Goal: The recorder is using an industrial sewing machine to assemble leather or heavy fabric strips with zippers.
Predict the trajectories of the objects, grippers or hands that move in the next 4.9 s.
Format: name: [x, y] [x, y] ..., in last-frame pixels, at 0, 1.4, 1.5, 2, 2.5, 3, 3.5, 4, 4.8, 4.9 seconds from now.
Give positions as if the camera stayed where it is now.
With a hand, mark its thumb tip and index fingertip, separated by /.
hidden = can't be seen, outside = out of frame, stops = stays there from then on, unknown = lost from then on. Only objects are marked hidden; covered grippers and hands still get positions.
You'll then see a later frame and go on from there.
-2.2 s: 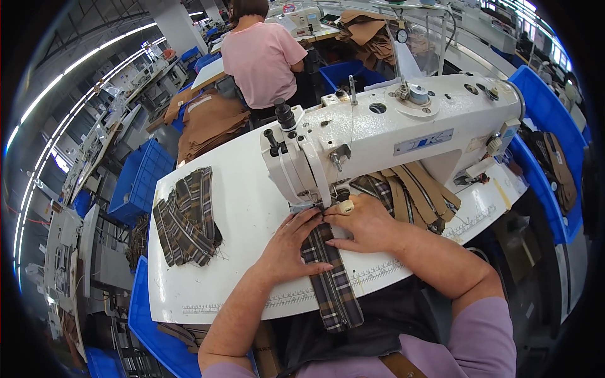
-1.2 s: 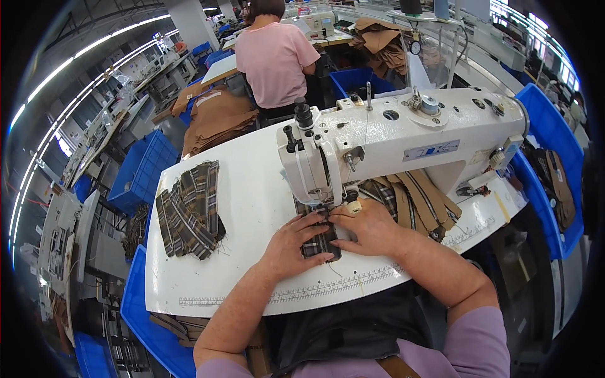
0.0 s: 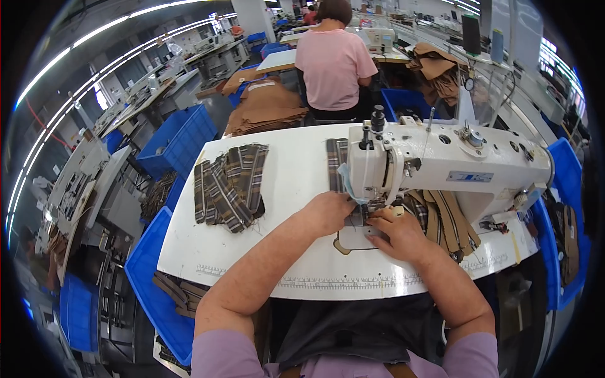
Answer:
plaid fabric zipper strip: hidden [439, 227] [439, 226] [410, 272] [352, 279] [353, 277] [353, 269] [353, 245] [345, 196] [344, 193]
left hand: [342, 218]/[346, 211] [312, 249]/[313, 228] [329, 253]/[332, 234] [376, 237]/[372, 212] [353, 225]/[350, 211] [357, 238]/[357, 222] stops
right hand: [371, 239]/[372, 225] [435, 212]/[442, 211] [436, 213]/[441, 213] [425, 275]/[424, 270] [365, 249]/[367, 235] [363, 247]/[366, 225] stops

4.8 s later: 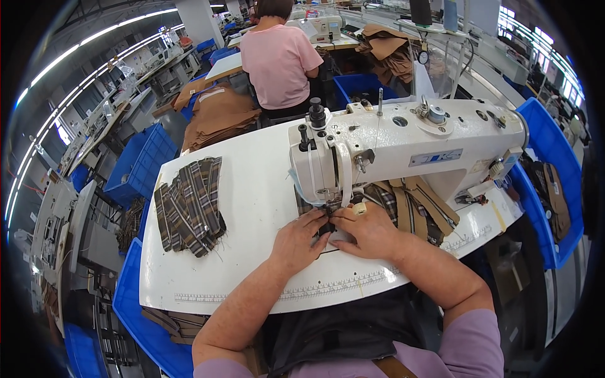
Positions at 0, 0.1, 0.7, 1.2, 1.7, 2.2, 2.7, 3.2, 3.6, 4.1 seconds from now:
plaid fabric zipper strip: [307, 197] [306, 193] [288, 183] [272, 261] [334, 271] [324, 276] [325, 276] [325, 255] [317, 232] [304, 196]
left hand: [326, 235]/[325, 219] [326, 234]/[324, 219] [323, 226]/[317, 206] [237, 271]/[245, 253] [338, 276]/[349, 253] [326, 282]/[320, 222] [325, 280]/[323, 221] [328, 273]/[324, 226] [329, 265]/[324, 224] [325, 244]/[326, 224]
right hand: [336, 245]/[335, 222] [336, 245]/[336, 223] [338, 238]/[336, 223] [338, 231]/[339, 222] [338, 237]/[330, 225] [335, 245]/[334, 223] [334, 245]/[334, 223] [333, 247]/[334, 221] [336, 245]/[335, 222] [337, 243]/[336, 221]

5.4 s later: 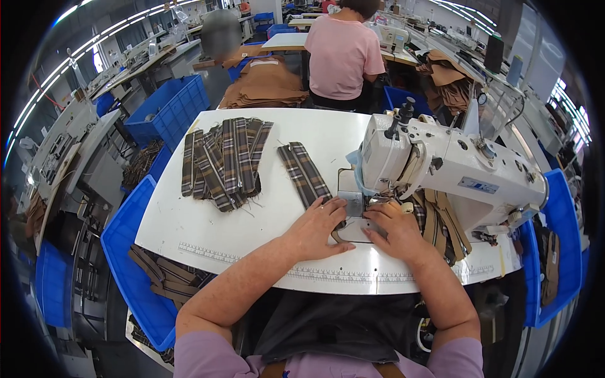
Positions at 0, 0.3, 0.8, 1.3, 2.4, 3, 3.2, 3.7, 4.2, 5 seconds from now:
plaid fabric zipper strip: [308, 182] [315, 203] [263, 165] [207, 116] hidden hidden hidden hidden hidden hidden
plaid fabric zipper strip: hidden hidden hidden hidden [430, 229] [434, 241] [411, 303] [333, 270] [344, 271] [349, 268]
left hand: [348, 248]/[344, 214] [330, 298]/[339, 240] [259, 200]/[272, 191] [190, 131]/[192, 117] [354, 230]/[354, 226] [380, 244]/[386, 222] [401, 308]/[417, 274] [345, 249]/[334, 216] [356, 246]/[352, 213] [357, 240]/[355, 210]
right hand: [367, 232]/[368, 215] [366, 233]/[367, 216] [365, 231]/[365, 216] [362, 231]/[361, 215] [422, 201]/[432, 189] [443, 244]/[450, 240] [432, 316]/[444, 307] [356, 254]/[358, 235] [363, 244]/[365, 224] [364, 238]/[365, 222]

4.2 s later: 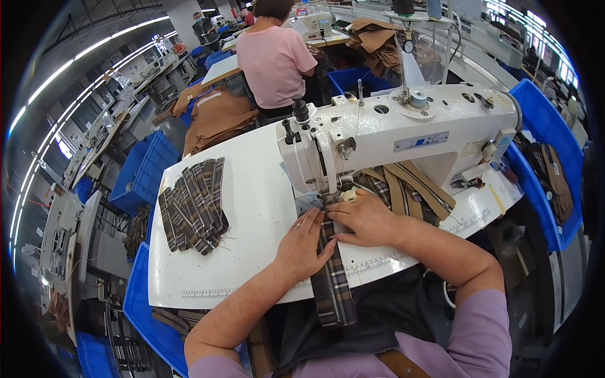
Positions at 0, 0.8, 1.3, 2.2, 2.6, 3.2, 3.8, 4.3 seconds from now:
plaid fabric zipper strip: [330, 269] [332, 261] [331, 248] [317, 214] [305, 193] [277, 179] [314, 273] [329, 266]
left hand: [332, 242]/[318, 213] [331, 236]/[319, 209] [331, 238]/[321, 209] [332, 236]/[321, 209] [330, 232]/[319, 205] [306, 217]/[313, 199] [319, 218]/[318, 211] [327, 238]/[321, 209]
right hand: [338, 238]/[333, 218] [337, 232]/[333, 216] [337, 233]/[332, 214] [336, 231]/[332, 213] [337, 230]/[333, 213] [336, 228]/[332, 213] [339, 226]/[336, 217] [334, 227]/[331, 210]

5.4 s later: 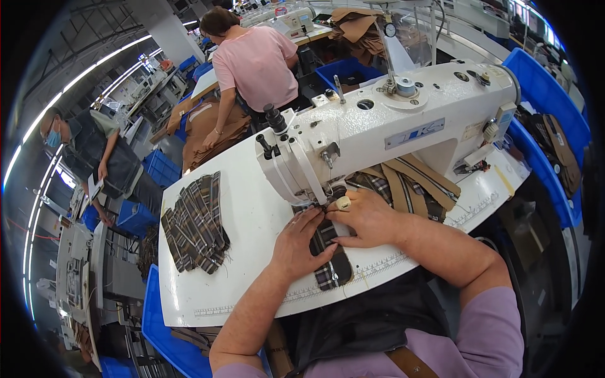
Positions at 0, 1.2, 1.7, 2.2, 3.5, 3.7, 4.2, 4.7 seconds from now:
plaid fabric zipper strip: [322, 239] [282, 177] [248, 180] [222, 208] stops
plaid fabric zipper strip: hidden hidden hidden hidden [401, 251] [358, 267] [333, 271] [336, 271]
left hand: [331, 246]/[320, 214] [314, 219]/[315, 206] [261, 217]/[260, 219] [323, 264]/[319, 242] [342, 222]/[332, 199] [336, 227]/[329, 208] [326, 239]/[320, 222] [325, 235]/[321, 218]
right hand: [338, 240]/[332, 218] [339, 235]/[334, 216] [342, 229]/[335, 215] [353, 206]/[357, 196] [405, 239]/[404, 233] [377, 266]/[377, 262] [335, 240]/[330, 219] [337, 237]/[333, 216]

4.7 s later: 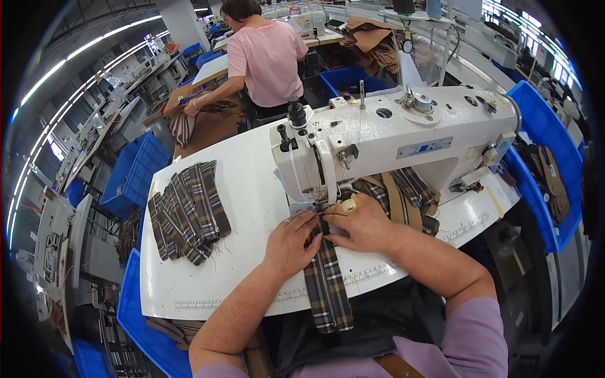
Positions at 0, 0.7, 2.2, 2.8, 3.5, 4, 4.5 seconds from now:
plaid fabric zipper strip: [326, 274] [320, 249] [276, 183] [275, 236] [329, 275] [324, 276] [322, 266]
left hand: [318, 237]/[315, 220] [317, 239]/[314, 218] [318, 233]/[310, 207] [264, 266]/[258, 248] [320, 258]/[308, 221] [320, 252]/[316, 215] [318, 252]/[316, 217]

